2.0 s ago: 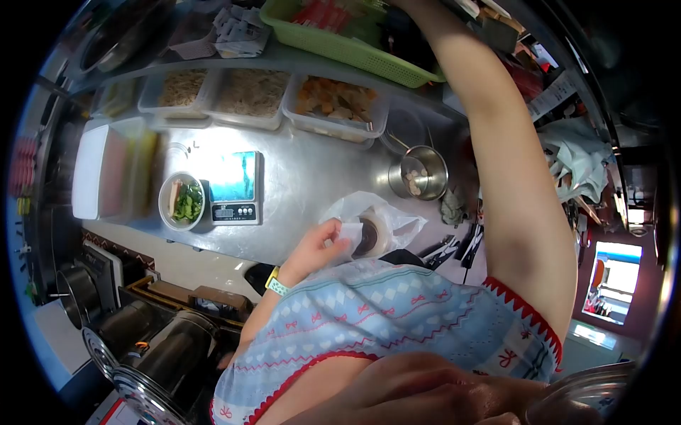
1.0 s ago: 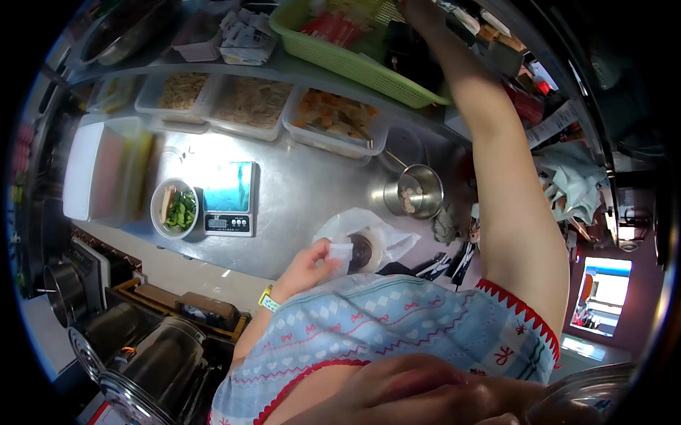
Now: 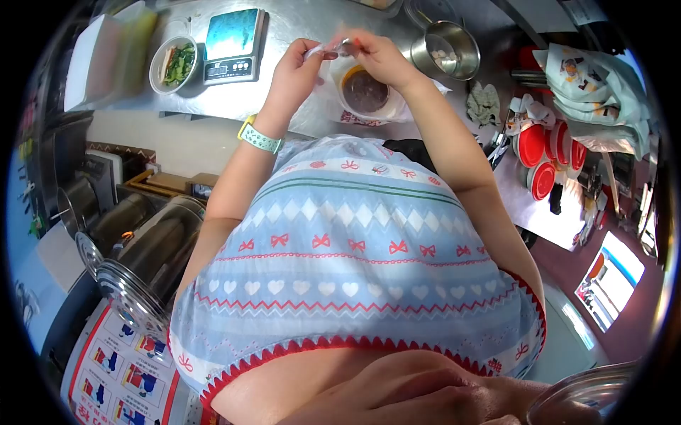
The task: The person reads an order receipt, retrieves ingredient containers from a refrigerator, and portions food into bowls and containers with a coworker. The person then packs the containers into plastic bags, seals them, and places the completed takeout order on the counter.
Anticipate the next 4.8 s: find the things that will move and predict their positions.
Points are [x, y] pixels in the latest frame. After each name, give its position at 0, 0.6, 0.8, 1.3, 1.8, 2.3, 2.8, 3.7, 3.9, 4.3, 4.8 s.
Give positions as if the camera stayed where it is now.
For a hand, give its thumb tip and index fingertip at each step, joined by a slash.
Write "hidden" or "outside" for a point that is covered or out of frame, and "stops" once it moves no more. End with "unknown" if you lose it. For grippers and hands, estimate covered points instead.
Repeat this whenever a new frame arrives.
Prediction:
white plastic bag with food container: [364, 85] [368, 85] [367, 85] [373, 89] [375, 89] [377, 109] [377, 104] [372, 101] [372, 101] [371, 103] [365, 84]
chopsticks in red wrapper: [346, 42] [369, 62] [356, 56] hidden hidden hidden hidden hidden hidden hidden hidden
left hand: [320, 51]/[324, 50] [319, 52]/[315, 39] [324, 56]/[318, 39] [310, 82]/[309, 72] [320, 80]/[322, 67] [373, 78]/[388, 69] [381, 69]/[391, 67] [376, 69]/[378, 64] [373, 72]/[374, 69] [368, 81]/[366, 77] [369, 74]/[360, 79]
right hand: [347, 51]/[331, 37] [377, 69]/[367, 58] [374, 57]/[368, 46] [437, 88]/[429, 85] [437, 94]/[434, 90] [381, 83]/[380, 57] [383, 81]/[373, 69] [379, 72]/[374, 74] [381, 75]/[378, 77] [380, 81]/[377, 74] [379, 76]/[374, 72]

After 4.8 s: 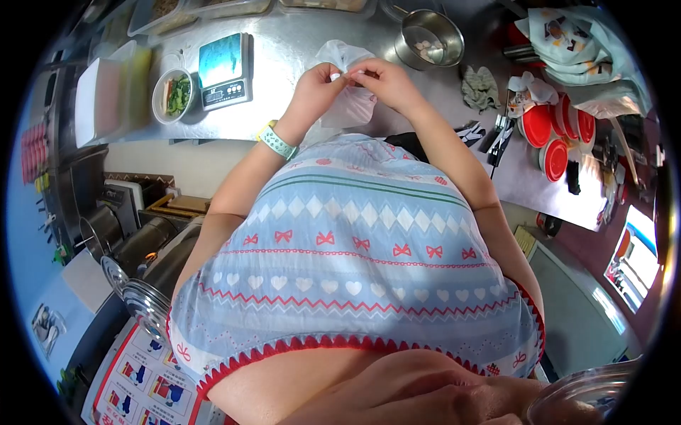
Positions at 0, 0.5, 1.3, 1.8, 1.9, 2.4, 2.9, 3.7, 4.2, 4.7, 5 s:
white plastic bag with food container: [344, 87] [337, 97] [333, 97] [335, 99] [336, 97] [337, 95] [339, 92] [349, 84] [345, 93] [352, 90] [368, 87]
left hand: [346, 77]/[339, 84] [333, 79]/[323, 79] [337, 74]/[336, 75] [335, 81]/[338, 77] [331, 83]/[334, 77] [335, 74]/[334, 74] [325, 74]/[306, 81] [338, 82]/[311, 43] [343, 88]/[344, 67] [333, 86]/[331, 84] [358, 94]/[365, 81]
right hand: [354, 77]/[350, 74] [355, 77]/[354, 72] [345, 76]/[346, 77] [346, 77]/[344, 85] [355, 74]/[350, 84] [352, 77]/[346, 85] [371, 86]/[375, 97] [350, 82]/[345, 81] [362, 89]/[365, 88] [371, 92]/[372, 92] [561, 16]/[559, 9]

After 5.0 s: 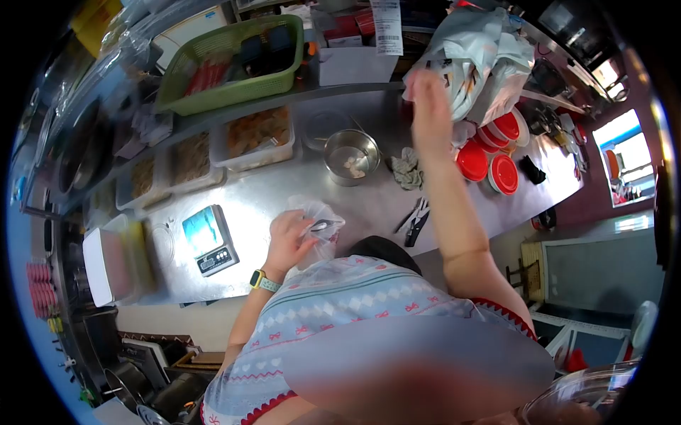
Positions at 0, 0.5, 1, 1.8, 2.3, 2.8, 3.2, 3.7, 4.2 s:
white plastic bag with food container: [315, 228] [323, 230] [340, 214] [340, 210] [338, 213] [341, 213] [320, 218] stops
printed order receipt: [387, 25] [428, 68] [538, 76] [519, 57] [517, 85] [511, 126] [499, 172] [312, 256] [311, 252]
left hand: [310, 236]/[310, 225] [319, 228]/[317, 224] [326, 208]/[322, 207] [328, 208]/[323, 206] [323, 213]/[319, 208] [317, 223]/[293, 212] [300, 235]/[291, 222] [285, 234]/[287, 229] [289, 236]/[287, 231]
right hand: [403, 88]/[401, 81] [424, 76]/[420, 68] [539, 75]/[539, 64] [519, 66]/[515, 57] [519, 67]/[513, 60] [518, 69]/[513, 65] [494, 173]/[488, 169] [311, 252]/[317, 253] [369, 215]/[370, 212]

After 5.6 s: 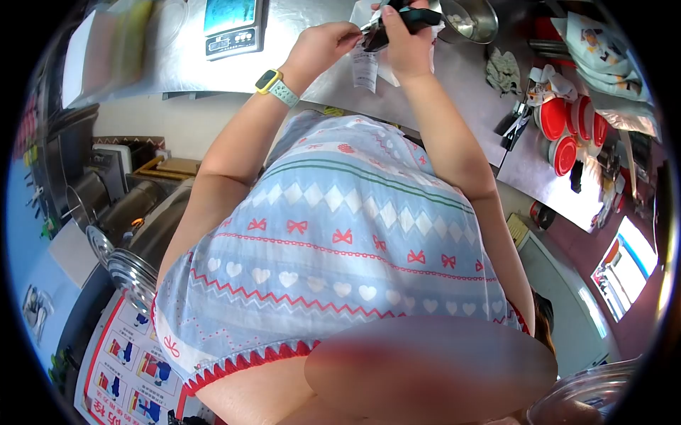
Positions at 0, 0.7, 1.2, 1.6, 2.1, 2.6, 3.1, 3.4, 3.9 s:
white plastic bag with food container: [396, 42] [404, 42] [403, 48] [405, 57] [454, 88] [552, 159] [587, 196] [609, 210] [615, 223]
printed order receipt: [365, 64] [368, 54] [358, 58] [377, 74] [409, 104] [529, 194] [570, 224] [596, 232] [606, 238]
black and silver stapler: [398, 23] [480, 68] [480, 104] [478, 110] [478, 110] [478, 110] hidden hidden hidden
left hand: [357, 41]/[358, 33] [360, 37]/[368, 23] [391, 37]/[408, 27] [403, 32]/[396, 25] [458, 36]/[445, 46] [585, 145]/[560, 141] [612, 190]/[598, 188] [632, 214]/[622, 210] [631, 218]/[625, 216]
right hand: [381, 14]/[393, 0] [485, 48]/[484, 40] [475, 91]/[498, 83] [522, 408]/[522, 400] [554, 276]/[546, 268] [518, 215]/[513, 201] [545, 225]/[542, 219] [566, 224]/[562, 218] [577, 241]/[574, 237]

